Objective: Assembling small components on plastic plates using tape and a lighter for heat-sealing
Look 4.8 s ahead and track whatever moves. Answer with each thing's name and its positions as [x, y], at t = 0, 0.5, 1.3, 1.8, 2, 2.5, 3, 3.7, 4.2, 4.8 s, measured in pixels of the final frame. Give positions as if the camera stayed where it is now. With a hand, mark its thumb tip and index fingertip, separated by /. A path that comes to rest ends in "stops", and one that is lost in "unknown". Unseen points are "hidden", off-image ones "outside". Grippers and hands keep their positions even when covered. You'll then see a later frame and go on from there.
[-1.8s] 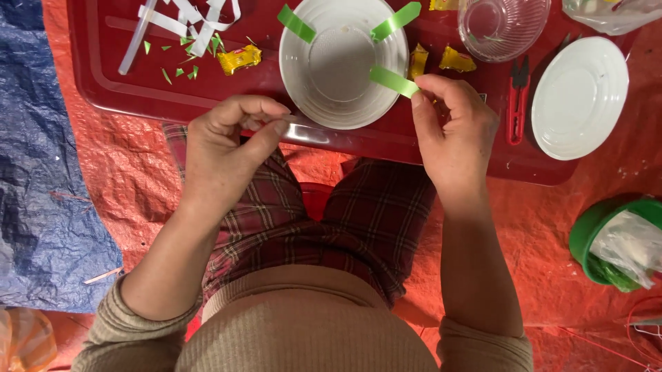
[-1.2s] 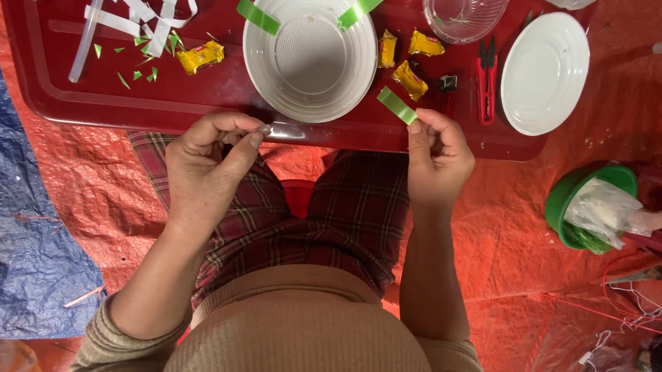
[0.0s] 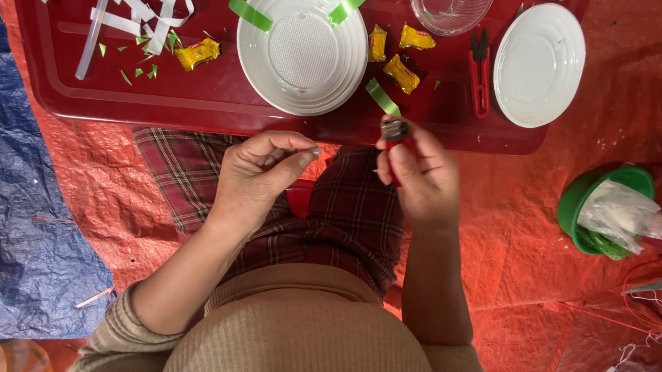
red lighter: [397, 145] [347, 171] [351, 179] [345, 178] [346, 177] [349, 176] [464, 112] [459, 101] stops
short clear glue stick stub: [316, 152] [329, 164] [330, 168] [332, 167] [333, 168] [330, 167] hidden hidden hidden hidden
white plastic plate with green ribbons: [302, 50] [302, 50] [302, 50] [302, 50] [302, 50] [302, 50] [302, 50] [302, 50] [318, 55] [316, 54]
left hand: [312, 159]/[312, 143] [323, 170]/[324, 155] [322, 170]/[320, 163] [323, 168]/[323, 162] [325, 168]/[324, 164] [323, 166]/[324, 161] [330, 92]/[335, 86] [336, 75]/[344, 72] [340, 77]/[348, 73] [344, 71]/[347, 69]
right hand: [397, 148]/[393, 116] [358, 153]/[331, 171] [352, 153]/[346, 184] [350, 159]/[344, 194] [348, 159]/[343, 194] [355, 153]/[345, 193] [456, 122]/[472, 99] [436, 98]/[466, 84] [354, 121]/[349, 102] [348, 116]/[344, 99]

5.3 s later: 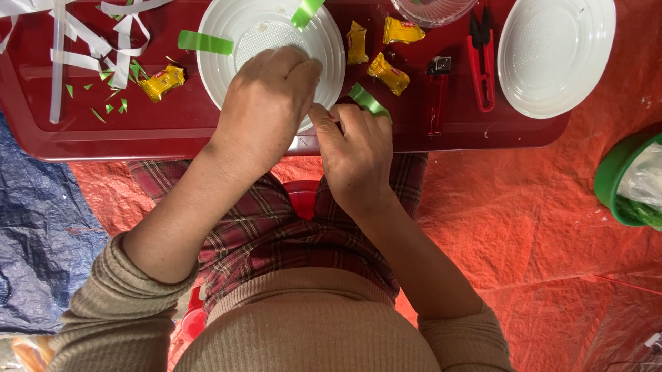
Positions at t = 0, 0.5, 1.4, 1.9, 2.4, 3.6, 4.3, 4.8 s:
green ribbon strip: [368, 100] [368, 100] [368, 100] [368, 100] [368, 100] [350, 98] [295, 81] [299, 77]
short clear glue stick stub: hidden hidden hidden [308, 85] [297, 70] hidden hidden hidden
white plastic plate with green ribbons: [271, 59] [268, 62] [267, 64] [267, 62] [242, 60] stops
left hand: [302, 72]/[309, 74] [303, 69]/[305, 69] [300, 77]/[305, 80] [292, 84]/[301, 81] [284, 70]/[282, 71] [278, 85]/[277, 78] [262, 93]/[261, 80] [259, 86]/[260, 76]
right hand: [320, 117]/[313, 103] [321, 119]/[314, 105] [318, 120]/[312, 107] [317, 123]/[312, 105] [341, 115]/[337, 93] [359, 112]/[359, 97] [314, 80]/[310, 78] [317, 74]/[314, 72]

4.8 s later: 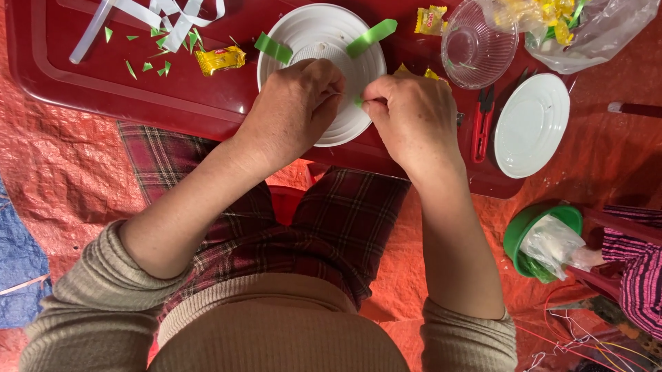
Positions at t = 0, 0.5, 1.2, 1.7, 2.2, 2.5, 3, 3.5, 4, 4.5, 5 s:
green ribbon strip: [359, 102] [358, 100] [364, 107] [369, 111] [394, 106] stops
short clear glue stick stub: hidden hidden hidden hidden [262, 115] [273, 151] [272, 125] [280, 116] [282, 117] [287, 123] [290, 133]
left hand: [328, 101]/[335, 93] [331, 98]/[335, 91] [335, 98]/[339, 94] [338, 92]/[342, 87] [256, 123]/[252, 115] [266, 160]/[268, 149] [265, 135]/[258, 119] [275, 126]/[265, 107] [277, 131]/[272, 111] [281, 133]/[275, 117] [283, 140]/[278, 128]
right hand: [372, 104]/[370, 102] [368, 99]/[366, 100] [368, 92]/[372, 97] [376, 94]/[378, 91] [458, 135]/[461, 126] [382, 161]/[385, 152] outside outside outside outside outside

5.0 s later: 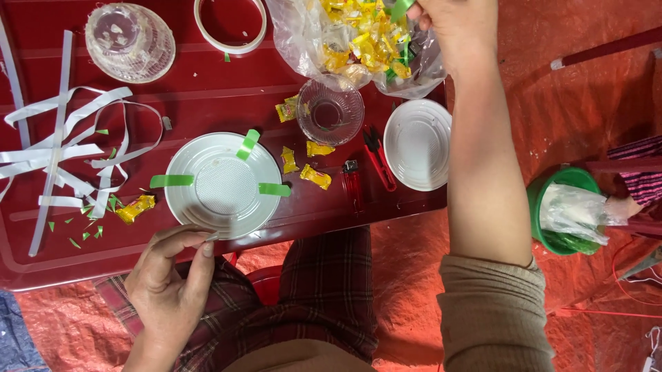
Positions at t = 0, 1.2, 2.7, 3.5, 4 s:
short clear glue stick stub: [213, 237] [292, 293] hidden hidden hidden
green ribbon strip: [399, 8] [288, 277] [279, 287] [272, 282] [281, 279]
left hand: [211, 244]/[199, 238] [284, 294]/[283, 290] [275, 294]/[280, 296] [270, 296]/[276, 296] [270, 291]/[275, 293]
right hand: outside [292, 269]/[286, 258] [283, 274]/[277, 280] [277, 278]/[280, 277] [296, 265]/[290, 270]

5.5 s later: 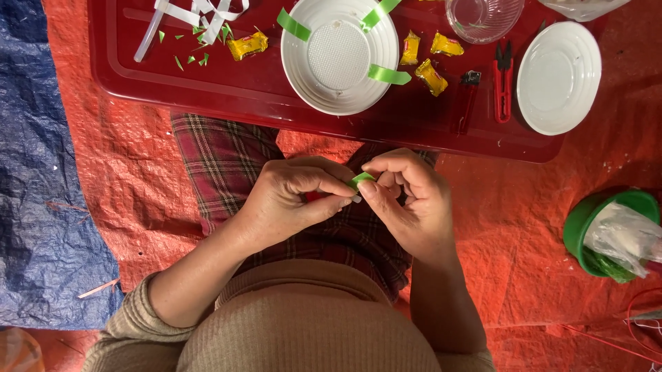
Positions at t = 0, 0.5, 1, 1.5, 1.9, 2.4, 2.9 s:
right hand: [362, 184]/[367, 169] [372, 178]/[363, 160] [372, 175]/[370, 165] [377, 167]/[364, 171] [378, 168]/[364, 175] [360, 180]/[361, 171] [381, 174]/[378, 166]

